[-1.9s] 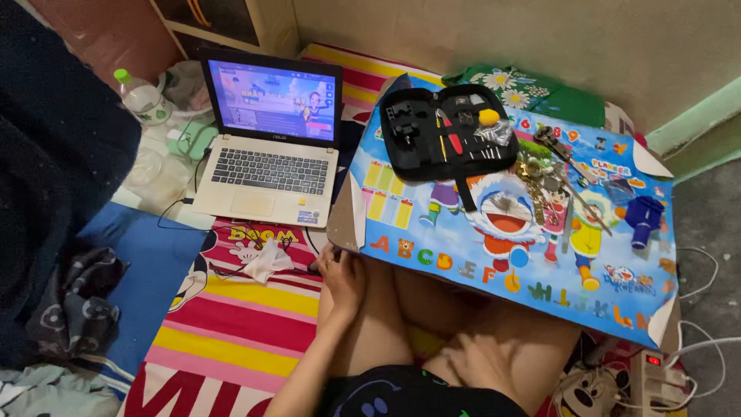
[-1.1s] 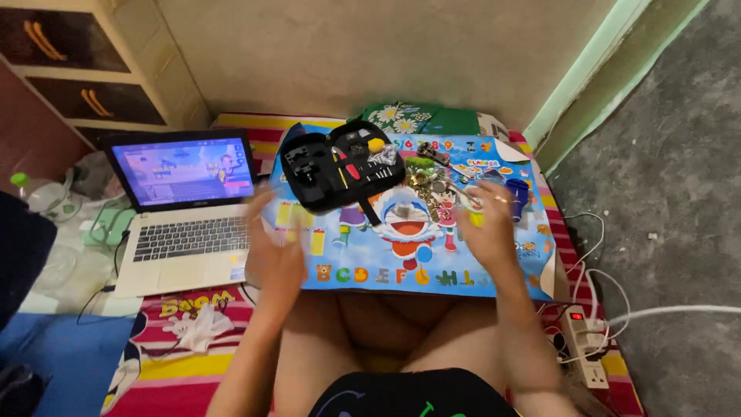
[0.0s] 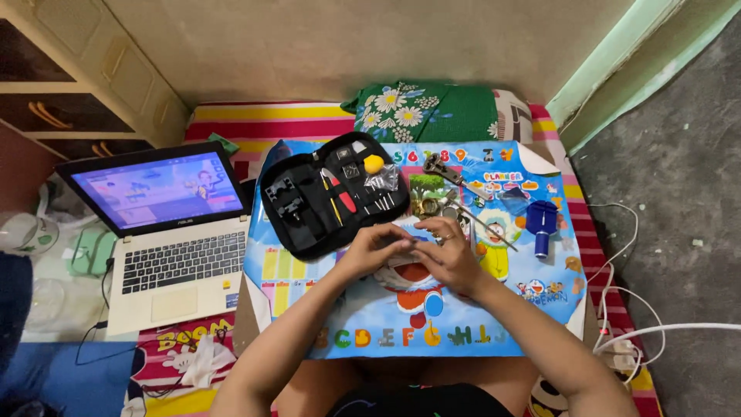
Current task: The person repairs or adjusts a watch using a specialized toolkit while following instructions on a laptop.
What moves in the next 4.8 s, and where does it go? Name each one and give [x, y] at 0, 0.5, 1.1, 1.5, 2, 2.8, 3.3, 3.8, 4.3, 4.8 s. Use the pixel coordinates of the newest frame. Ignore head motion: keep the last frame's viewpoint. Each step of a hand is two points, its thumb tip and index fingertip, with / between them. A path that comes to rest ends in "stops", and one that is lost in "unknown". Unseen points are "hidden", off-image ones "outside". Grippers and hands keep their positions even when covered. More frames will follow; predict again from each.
small clear plastic bag: [415, 237] [418, 251] [422, 246] [419, 240] [418, 243] [413, 242] [416, 250] [414, 253] [403, 244] [350, 186]
left hand: [410, 246]/[413, 236] [423, 270]/[426, 247] [416, 266]/[421, 249] [420, 268]/[422, 250] [416, 247]/[417, 243] [412, 246]/[413, 245] [411, 248]/[404, 249] [413, 251]/[411, 248] [383, 230]/[384, 231] [339, 201]/[339, 184]
right hand: [415, 251]/[417, 248] [424, 248]/[424, 250] [431, 241]/[430, 240] [425, 241]/[425, 241] [423, 244]/[428, 236] [423, 243]/[425, 241] [420, 257]/[423, 259] [420, 259]/[419, 253] [419, 246]/[421, 233] [454, 220]/[450, 219]

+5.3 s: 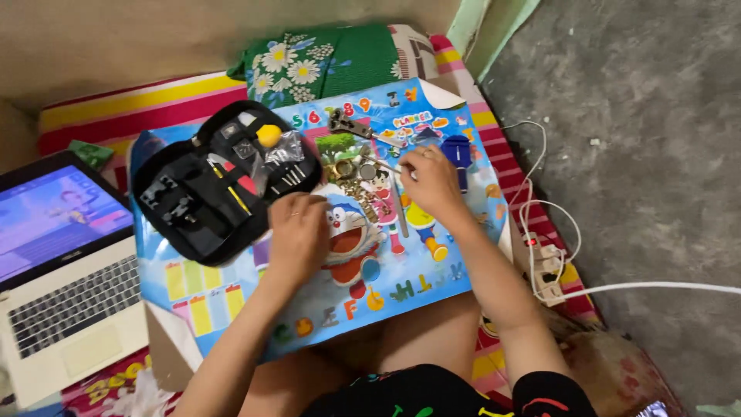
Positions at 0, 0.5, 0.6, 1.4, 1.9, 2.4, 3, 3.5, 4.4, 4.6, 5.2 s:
small metal watch hammer: [391, 168] [389, 169] [383, 169] [355, 246] [361, 253] [398, 229] [368, 245] [385, 240] [436, 219] [437, 221] [375, 246]
round gold watch case: [344, 169] [337, 191] [335, 196] [323, 233] [322, 230] [303, 219] stops
gold metal watch band: [365, 202] [365, 202] [365, 202] [365, 202] [365, 202] [359, 199] hidden hidden hidden hidden [339, 240]
left hand: [321, 215]/[329, 207] [343, 175]/[347, 168] [339, 184]/[343, 172] [329, 244]/[321, 217] [330, 243]/[318, 222] [366, 247]/[369, 226] [316, 249]/[301, 228] [324, 237]/[320, 225] [403, 161]/[405, 150] [359, 185]/[359, 179] [321, 240]/[317, 232]
right hand: [403, 172]/[400, 167] [403, 180]/[402, 173] [404, 181]/[403, 170] [376, 258]/[369, 250] [378, 255]/[370, 249] [418, 255]/[413, 248] [388, 267]/[382, 258] [404, 267]/[394, 267] [449, 246]/[437, 253] [447, 249]/[436, 252] [392, 268]/[389, 263]

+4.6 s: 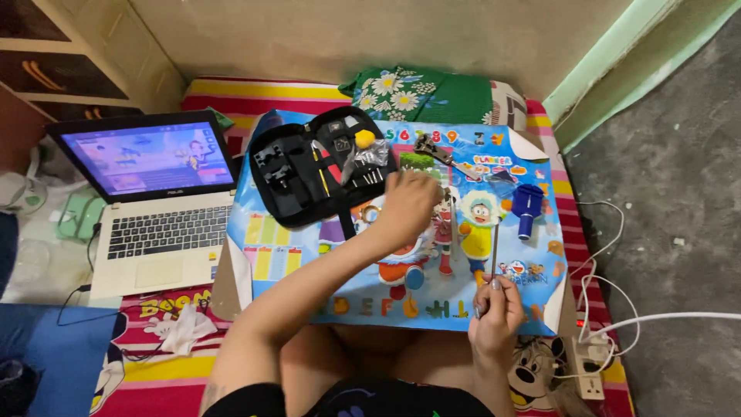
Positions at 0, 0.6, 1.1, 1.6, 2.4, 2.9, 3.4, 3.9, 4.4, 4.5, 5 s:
small metal watch hammer: [494, 253] [430, 259] [406, 261] [408, 260] [407, 266] [408, 263] [402, 261] stops
left hand: [430, 200]/[432, 195] [380, 239]/[379, 231] [380, 256]/[376, 236] [382, 269]/[383, 241] stops
right hand: [496, 283]/[484, 284] [437, 284]/[436, 279] [416, 287]/[413, 277] [413, 286]/[415, 274] [416, 288]/[415, 277] [419, 288]/[417, 274] [414, 285]/[412, 271] stops

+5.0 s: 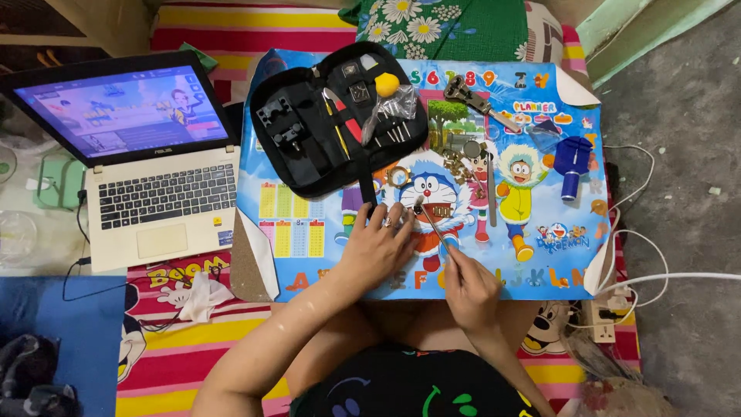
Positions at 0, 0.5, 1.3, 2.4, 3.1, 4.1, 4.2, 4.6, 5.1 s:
small metal watch hammer: [434, 228] [442, 232] [449, 234] [451, 234] [479, 265] [441, 235] stops
left hand: [414, 238]/[411, 215] [416, 238]/[411, 214] [411, 236]/[405, 217] [412, 242]/[411, 222] [462, 279]/[459, 257] [428, 258]/[419, 222] [427, 256]/[420, 221] stops
right hand: [451, 258]/[449, 247] [456, 261]/[454, 250] [460, 265]/[464, 255] [470, 267]/[464, 258] [506, 308]/[501, 295] [458, 262]/[459, 257] stops

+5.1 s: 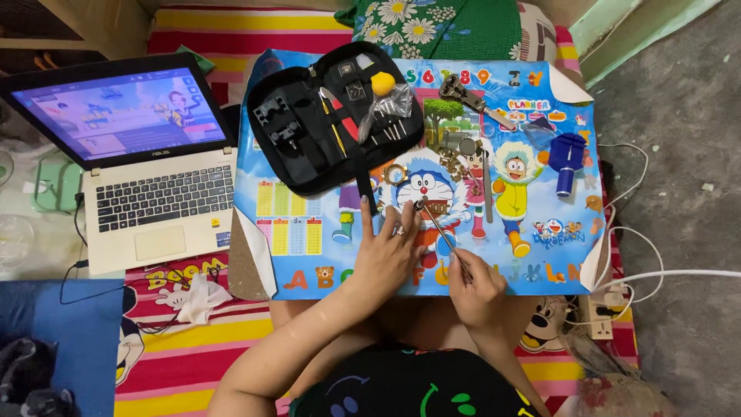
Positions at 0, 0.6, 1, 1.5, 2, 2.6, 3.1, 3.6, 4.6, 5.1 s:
small metal watch hammer: [440, 229] [445, 231] [441, 230] [442, 232] [442, 232] [446, 234] [440, 229] [441, 225] [466, 215] [467, 212]
left hand: [425, 245]/[418, 215] [424, 247]/[418, 215] [425, 246]/[418, 215] [425, 245]/[418, 215] [425, 245]/[417, 214] [424, 245]/[417, 214] [425, 246]/[417, 215] [425, 246]/[418, 214] [152, 255]/[142, 255] [193, 206]/[169, 202]
right hand: [456, 255]/[457, 251] [464, 257]/[461, 252] [458, 257]/[458, 251] [455, 255]/[455, 253] [457, 256]/[456, 251] [459, 259]/[458, 254] [455, 255]/[454, 250] [456, 251]/[456, 245] [484, 247]/[488, 241] [480, 245]/[485, 242]

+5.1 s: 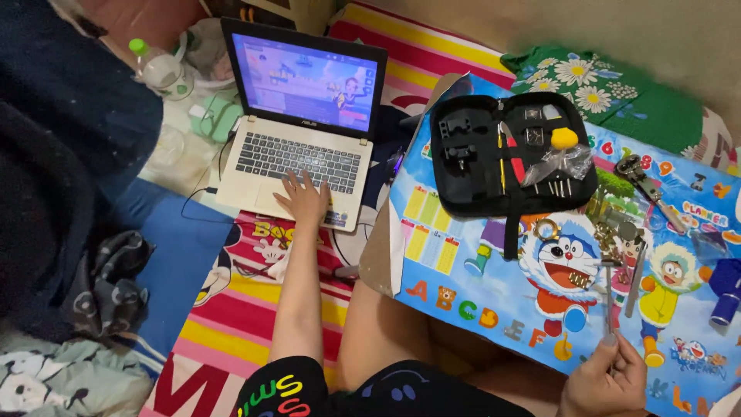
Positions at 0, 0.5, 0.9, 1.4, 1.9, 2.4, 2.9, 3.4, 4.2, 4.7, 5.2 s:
small metal watch hammer: [609, 298] [613, 299] [616, 299] [613, 300] [611, 298] [611, 300] [611, 302] [612, 303] [615, 306] [613, 306] [621, 308]
left hand: [323, 181]/[303, 169] [325, 170]/[308, 159] [350, 182]/[336, 173] [320, 181]/[297, 174] [300, 189]/[279, 183] [294, 191]/[272, 188] [289, 187]/[265, 188] [293, 194]/[267, 194] [286, 192]/[264, 190] [294, 198]/[267, 189] [294, 201]/[266, 194]
right hand: [614, 337]/[619, 336] [614, 337]/[619, 339] [619, 339]/[622, 341] [618, 340]/[623, 343] [619, 342]/[622, 340] [620, 342]/[624, 340] [620, 345]/[626, 344] [620, 347]/[625, 343] [623, 352]/[627, 349] stops

